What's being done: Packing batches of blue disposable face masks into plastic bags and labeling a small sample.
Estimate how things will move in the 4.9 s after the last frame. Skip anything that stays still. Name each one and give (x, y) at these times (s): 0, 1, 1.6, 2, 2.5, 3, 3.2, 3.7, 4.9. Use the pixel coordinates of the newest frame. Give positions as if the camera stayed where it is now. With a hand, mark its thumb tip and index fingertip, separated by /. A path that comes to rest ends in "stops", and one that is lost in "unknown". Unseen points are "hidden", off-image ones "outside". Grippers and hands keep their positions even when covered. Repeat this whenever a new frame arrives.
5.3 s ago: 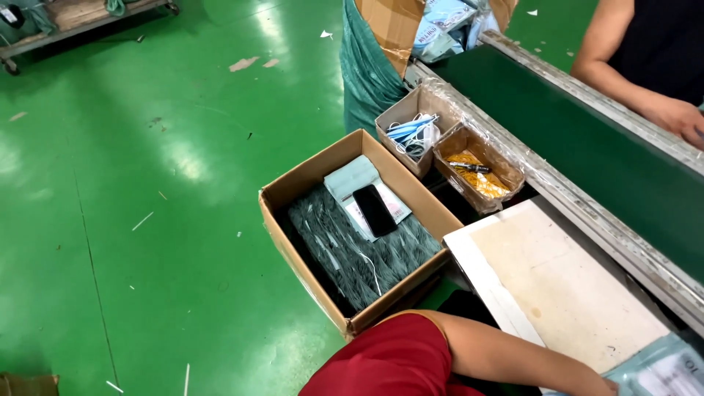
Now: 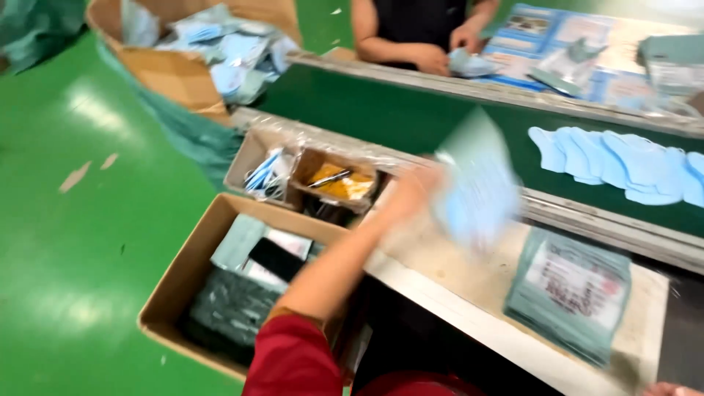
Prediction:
bunch of blue face masks: (588, 156) (616, 125) (488, 217) (444, 258) (478, 261) (441, 272) (519, 345) (528, 366) (538, 300)
printed green plastic bag: (570, 290) (570, 290) (570, 290) (570, 290) (570, 290) (570, 290) (563, 265) (569, 272) (526, 309)
left hand: (434, 181)/(437, 178) (597, 138)/(565, 113) (457, 239)/(463, 204) (445, 285)/(448, 246) (445, 298)/(453, 248) (425, 283)/(429, 260) (494, 349)/(522, 324) (515, 367)/(526, 354) (499, 325)/(497, 333)
right hand: (682, 363)/(665, 367) (596, 157)/(608, 150) (501, 252)/(503, 200) (446, 273)/(451, 256) (464, 296)/(465, 271) (567, 311)/(564, 299) (556, 319)/(558, 311) (552, 296)/(547, 282) (489, 341)/(488, 290)

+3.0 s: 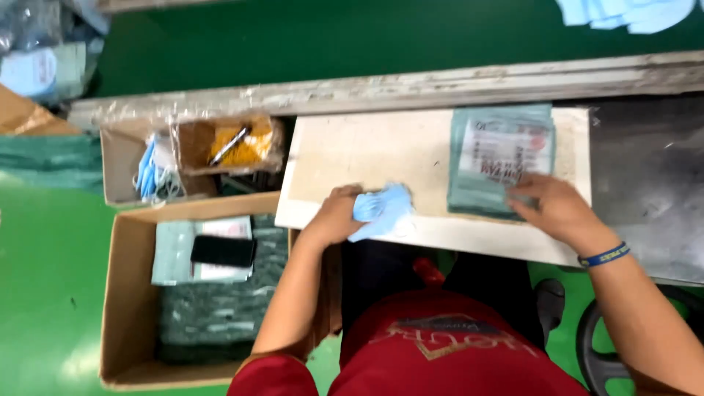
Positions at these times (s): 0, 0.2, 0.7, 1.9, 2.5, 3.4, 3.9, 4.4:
bunch of blue face masks: (382, 210) (471, 259) (486, 267) (480, 210) (478, 284) (473, 278) (477, 275) (493, 258)
printed green plastic bag: (503, 160) (498, 155) (504, 163) (471, 220) (477, 268) (473, 266) (480, 267) (495, 248)
left hand: (373, 221)/(371, 195) (453, 263)/(472, 229) (476, 267)/(483, 249) (453, 236)/(453, 244) (469, 259)/(466, 218) (468, 259)/(462, 254) (461, 259)/(447, 257) (454, 244)/(437, 247)
right hand: (511, 199)/(506, 187) (503, 208)/(503, 199) (494, 189)/(486, 177) (445, 261)/(431, 213) (481, 242)/(478, 235) (481, 247)/(478, 238) (511, 244)/(507, 236) (548, 213)/(547, 207)

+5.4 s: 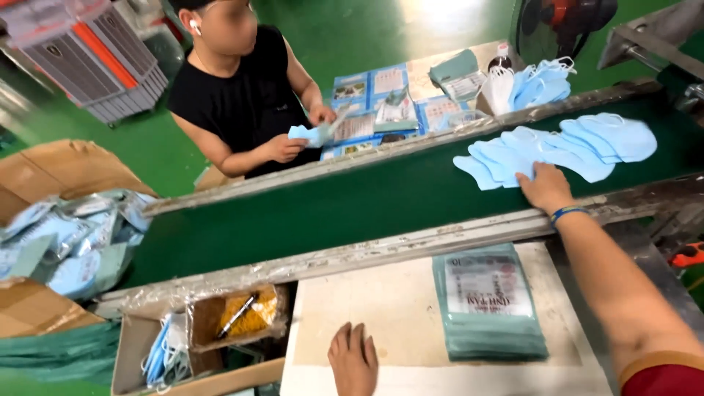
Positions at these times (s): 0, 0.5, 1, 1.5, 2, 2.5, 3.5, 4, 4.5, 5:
bunch of blue face masks: (517, 156) (419, 197) (422, 260) (356, 367) (351, 360) (372, 360) outside outside outside outside
printed green plastic bag: (488, 299) (488, 299) (488, 299) (488, 299) (488, 299) (488, 299) (485, 295) (494, 290) (487, 293) (479, 349)
left hand: (369, 339)/(360, 326) (406, 205)/(378, 211) (414, 273)/(405, 241) (385, 360)/(374, 323) (394, 373)/(380, 325) (403, 369)/(384, 334) outside/(493, 377) outside/(515, 378) (513, 395)/(518, 375) (438, 357)/(438, 333)
right hand: (516, 175)/(533, 168) (425, 212)/(435, 200) (436, 256)/(427, 237) (393, 361)/(384, 322) (403, 361)/(403, 340) (403, 374)/(399, 351) (501, 337)/(502, 324) (525, 331)/(524, 325) (514, 316)/(501, 294) (485, 333)/(477, 315)

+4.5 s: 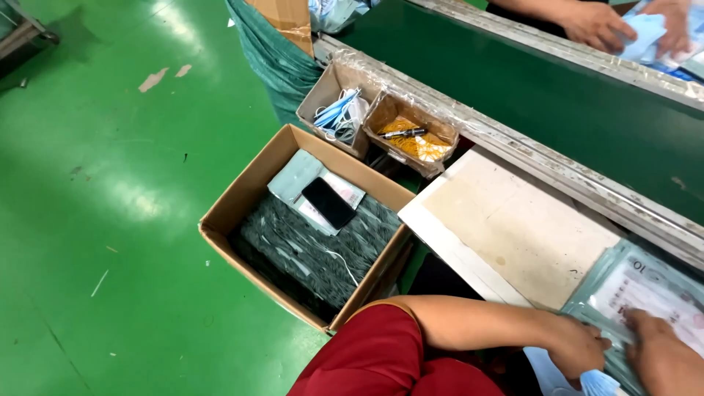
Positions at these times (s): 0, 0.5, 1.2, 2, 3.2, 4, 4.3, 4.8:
bunch of blue face masks: (572, 376) (583, 319) (583, 305) (559, 392) (571, 390) hidden hidden hidden
printed green plastic bag: (649, 308) (669, 346) (691, 349) (596, 380) (604, 385) hidden hidden hidden
left hand: (579, 389)/(593, 381) (567, 312)/(578, 296) (566, 307)/(570, 299) (521, 373)/(514, 363) (566, 358)/(559, 347) (479, 245)/(481, 225) (490, 245)/(492, 232) outside/(651, 153)
right hand: (636, 344)/(644, 319) (639, 335)/(639, 316) (557, 323)/(589, 296) (563, 378)/(570, 356) (620, 391)/(618, 386) outside outside outside

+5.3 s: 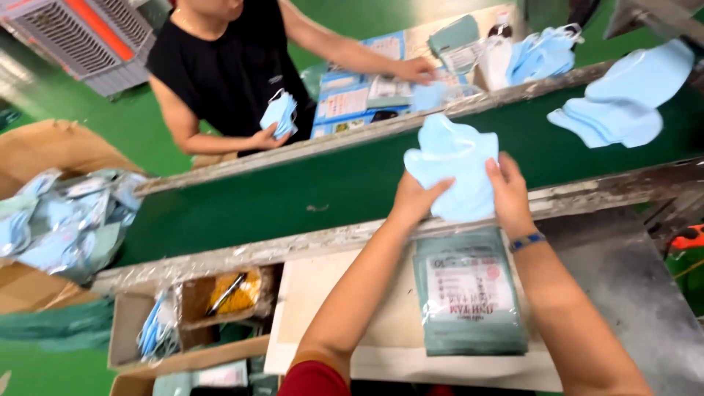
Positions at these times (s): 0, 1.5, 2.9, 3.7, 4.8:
bunch of blue face masks: (453, 167) (406, 327) (404, 337) (395, 332) outside
left hand: (450, 184)/(434, 162) (397, 349)/(379, 306) (385, 345)/(379, 327) (377, 338)/(375, 311) outside/(474, 387)
right hand: (489, 164)/(494, 154) (403, 340)/(394, 307) (392, 355)/(389, 332) (503, 342)/(496, 328) (476, 323)/(462, 310)

